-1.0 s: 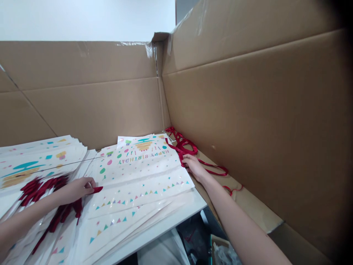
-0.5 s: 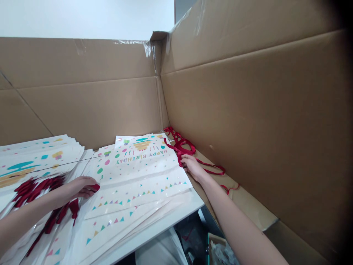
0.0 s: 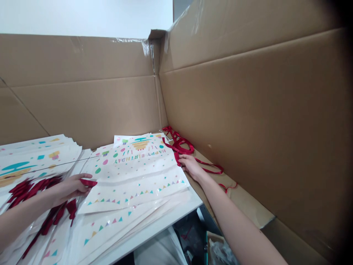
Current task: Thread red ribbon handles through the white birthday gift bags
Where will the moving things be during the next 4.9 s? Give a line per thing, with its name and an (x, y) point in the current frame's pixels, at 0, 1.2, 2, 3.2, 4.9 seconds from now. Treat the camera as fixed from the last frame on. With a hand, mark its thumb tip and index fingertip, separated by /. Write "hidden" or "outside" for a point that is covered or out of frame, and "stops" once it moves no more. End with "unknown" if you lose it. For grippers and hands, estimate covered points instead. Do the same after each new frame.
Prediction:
left hand: (90, 189)/(92, 177) (98, 186)/(98, 181) (92, 191)/(92, 190) (100, 185)/(98, 183) unknown

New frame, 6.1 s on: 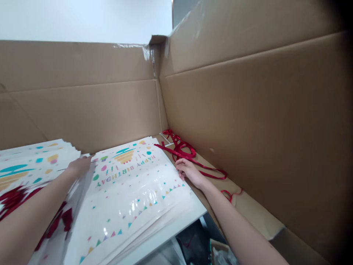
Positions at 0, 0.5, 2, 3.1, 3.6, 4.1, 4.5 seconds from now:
long red ribbon: (176, 152) (176, 152) (176, 143) (141, 154) (153, 153) (171, 180) (133, 176)
thin metal threading rod: (83, 159) (162, 180) (199, 183) (192, 187) (189, 185) (191, 195) (179, 180)
left hand: (88, 164)/(90, 161) (158, 183)/(162, 185) (161, 130)/(162, 131) (120, 154)/(121, 151) (161, 162)/(161, 165) (160, 173)/(161, 177) (121, 141)/(126, 142)
right hand: (176, 167)/(177, 164) (176, 163)/(176, 163) (185, 158)/(183, 154) (179, 163)/(177, 160) stops

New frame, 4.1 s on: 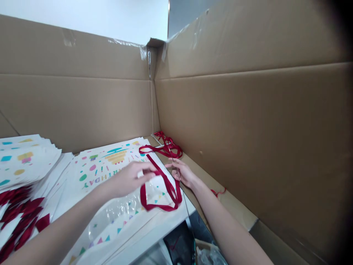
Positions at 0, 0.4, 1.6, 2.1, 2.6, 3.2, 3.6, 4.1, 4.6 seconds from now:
long red ribbon: (165, 180) (125, 177) (82, 125) (90, 145) (90, 158) (88, 192) (90, 195) (86, 197) (85, 200)
thin metal threading rod: (183, 195) (175, 181) (149, 157) (152, 145) (124, 129) (112, 137) (116, 134) (122, 134) (125, 135)
left hand: (154, 174)/(155, 178) (116, 141)/(120, 142) (9, 118)/(18, 126) unknown
right hand: (171, 164)/(170, 160) (170, 165)/(168, 161) (144, 129)/(146, 132) (145, 147)/(148, 144) (111, 132)/(112, 131) (100, 144)/(108, 146) (106, 131)/(100, 131) (109, 131)/(99, 131) (112, 133)/(101, 132)

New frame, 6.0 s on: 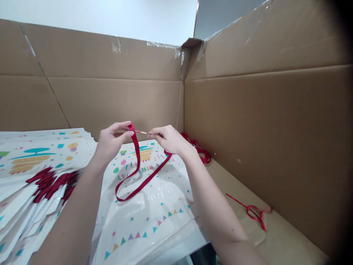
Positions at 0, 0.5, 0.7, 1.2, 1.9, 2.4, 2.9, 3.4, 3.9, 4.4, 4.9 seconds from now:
white birthday gift bag: (145, 190) (145, 190) (145, 190) (145, 190) (144, 190) (143, 188) (143, 177) (144, 169) (139, 161) (137, 160) (136, 157)
long red ribbon: (138, 188) (139, 187) (142, 183) (146, 180) (148, 178) (158, 172) (174, 166) (161, 175) (163, 167) (171, 155) (179, 162)
thin metal threading rod: (171, 138) (181, 139) (174, 144) (179, 159) (172, 159) (184, 157) (209, 153) (187, 190) (234, 186) (227, 193) (225, 188)
left hand: (135, 132)/(133, 125) (136, 136)/(135, 140) (137, 136)/(136, 136) (140, 138)/(139, 139) (116, 171)/(113, 163) (113, 168)/(114, 162) (120, 150)/(123, 140) (135, 159)/(137, 150) (141, 164)/(137, 162) (173, 183)/(179, 182) (156, 178)/(158, 172)
right hand: (154, 135)/(147, 139) (156, 134)/(149, 135) (152, 138)/(145, 140) (143, 140)/(140, 142) (131, 167)/(130, 171) (147, 170)/(148, 170) (163, 162)/(165, 164) (138, 187)/(137, 189) (182, 163)/(180, 163) (173, 158)/(172, 158) (171, 177)/(170, 180)

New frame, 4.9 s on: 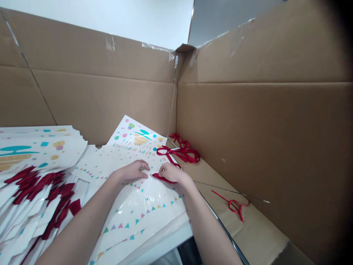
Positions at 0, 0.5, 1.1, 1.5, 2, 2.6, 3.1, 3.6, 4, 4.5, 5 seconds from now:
left hand: (147, 178)/(149, 172) (150, 176)/(148, 174) (151, 175)/(150, 174) (152, 172)/(149, 174) (152, 172)/(150, 175) (152, 172)/(150, 176) (152, 172)/(150, 175) stops

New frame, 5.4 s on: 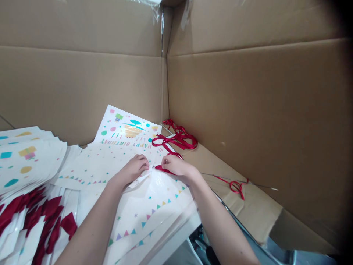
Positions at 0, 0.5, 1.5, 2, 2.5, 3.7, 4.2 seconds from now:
long red ribbon: (168, 150) (169, 149) (170, 151) (170, 151) (169, 151) (169, 152) (173, 161)
thin metal threading rod: (215, 176) (216, 178) (215, 178) (216, 178) (217, 177) (213, 189) (206, 191)
left hand: (148, 165)/(147, 170) (150, 169)/(149, 171) (149, 168)/(148, 171) (151, 167)/(150, 171) (151, 169)/(152, 166) (151, 168)/(152, 161) (149, 170)/(150, 161)
right hand: (164, 167)/(164, 168) (164, 165)/(163, 168) (163, 166)/(162, 168) (162, 167)/(161, 171) (162, 168)/(160, 168) (157, 168)/(156, 169) (181, 178)/(181, 182)

